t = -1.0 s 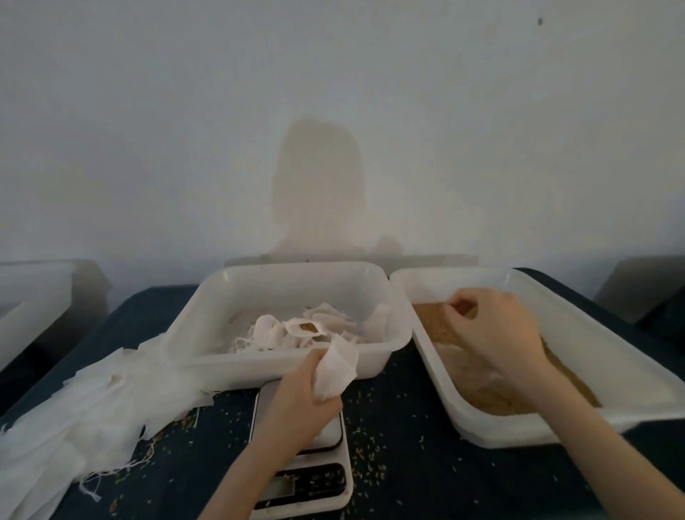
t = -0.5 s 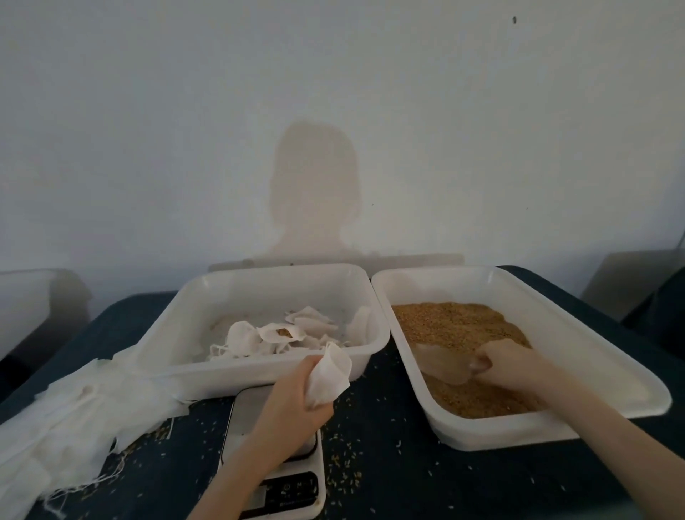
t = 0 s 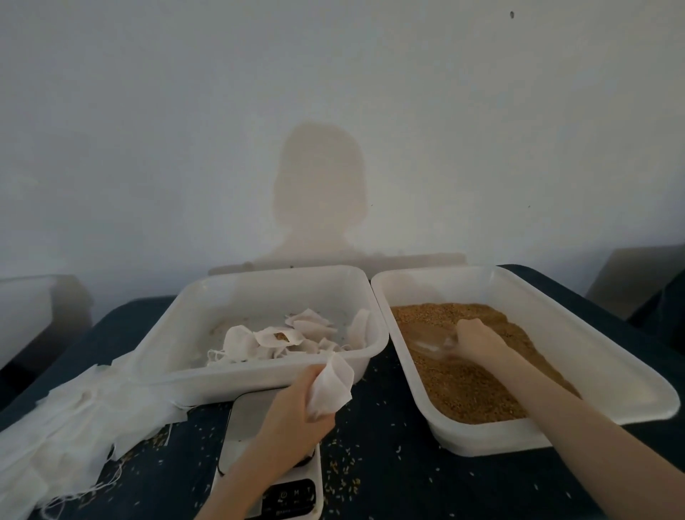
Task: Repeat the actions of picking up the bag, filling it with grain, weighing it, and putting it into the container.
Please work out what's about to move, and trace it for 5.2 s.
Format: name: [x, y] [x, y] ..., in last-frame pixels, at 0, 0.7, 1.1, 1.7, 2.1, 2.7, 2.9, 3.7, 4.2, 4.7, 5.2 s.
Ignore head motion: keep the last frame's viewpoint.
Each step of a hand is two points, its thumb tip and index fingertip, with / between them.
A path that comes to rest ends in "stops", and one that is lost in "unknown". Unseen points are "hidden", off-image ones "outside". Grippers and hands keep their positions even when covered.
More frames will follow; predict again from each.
small white drawstring bag: [331, 386] [318, 374] [298, 369] [294, 376] [301, 384] [294, 378] [294, 374] [288, 409] [271, 415] [266, 418] [266, 418]
clear plastic scoop: [439, 345] [424, 336] [427, 296] [354, 347] [343, 340] [318, 332] [317, 325] [451, 313] [434, 358] [435, 364] [435, 364]
left hand: [333, 408]/[336, 373] [326, 396]/[323, 362] [307, 388]/[299, 347] [305, 396]/[294, 344] [320, 390]/[302, 355] [313, 384]/[295, 380] [313, 378]/[295, 375] [283, 394]/[285, 385] [268, 418]/[267, 396] [219, 419]/[224, 407] [204, 433]/[214, 427]
right hand: [448, 346]/[461, 354] [431, 336]/[443, 345] [444, 310]/[463, 320] [390, 345]/[375, 344] [371, 329]/[355, 318] [340, 291]/[320, 295] [341, 280]/[317, 285] [458, 321]/[473, 338] [442, 366]/[460, 373] [331, 348]/[336, 360] [350, 398]/[357, 420]

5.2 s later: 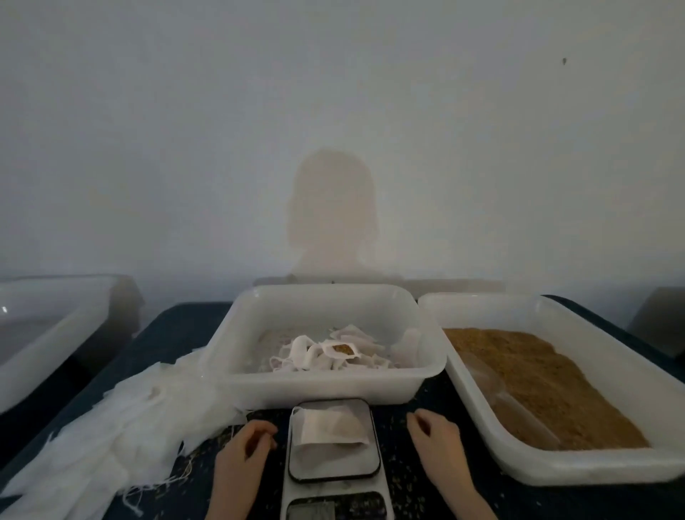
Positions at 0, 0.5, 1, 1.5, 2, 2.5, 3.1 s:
small white drawstring bag: [331, 427] [331, 427] [331, 427] [317, 429] [348, 363] [354, 345] [374, 358]
right hand: [406, 415]/[416, 438] [404, 419]/[415, 445] [381, 405]/[380, 417] [316, 411]/[314, 417] [348, 343]/[353, 353] [366, 337]/[358, 350] [378, 357]/[379, 363]

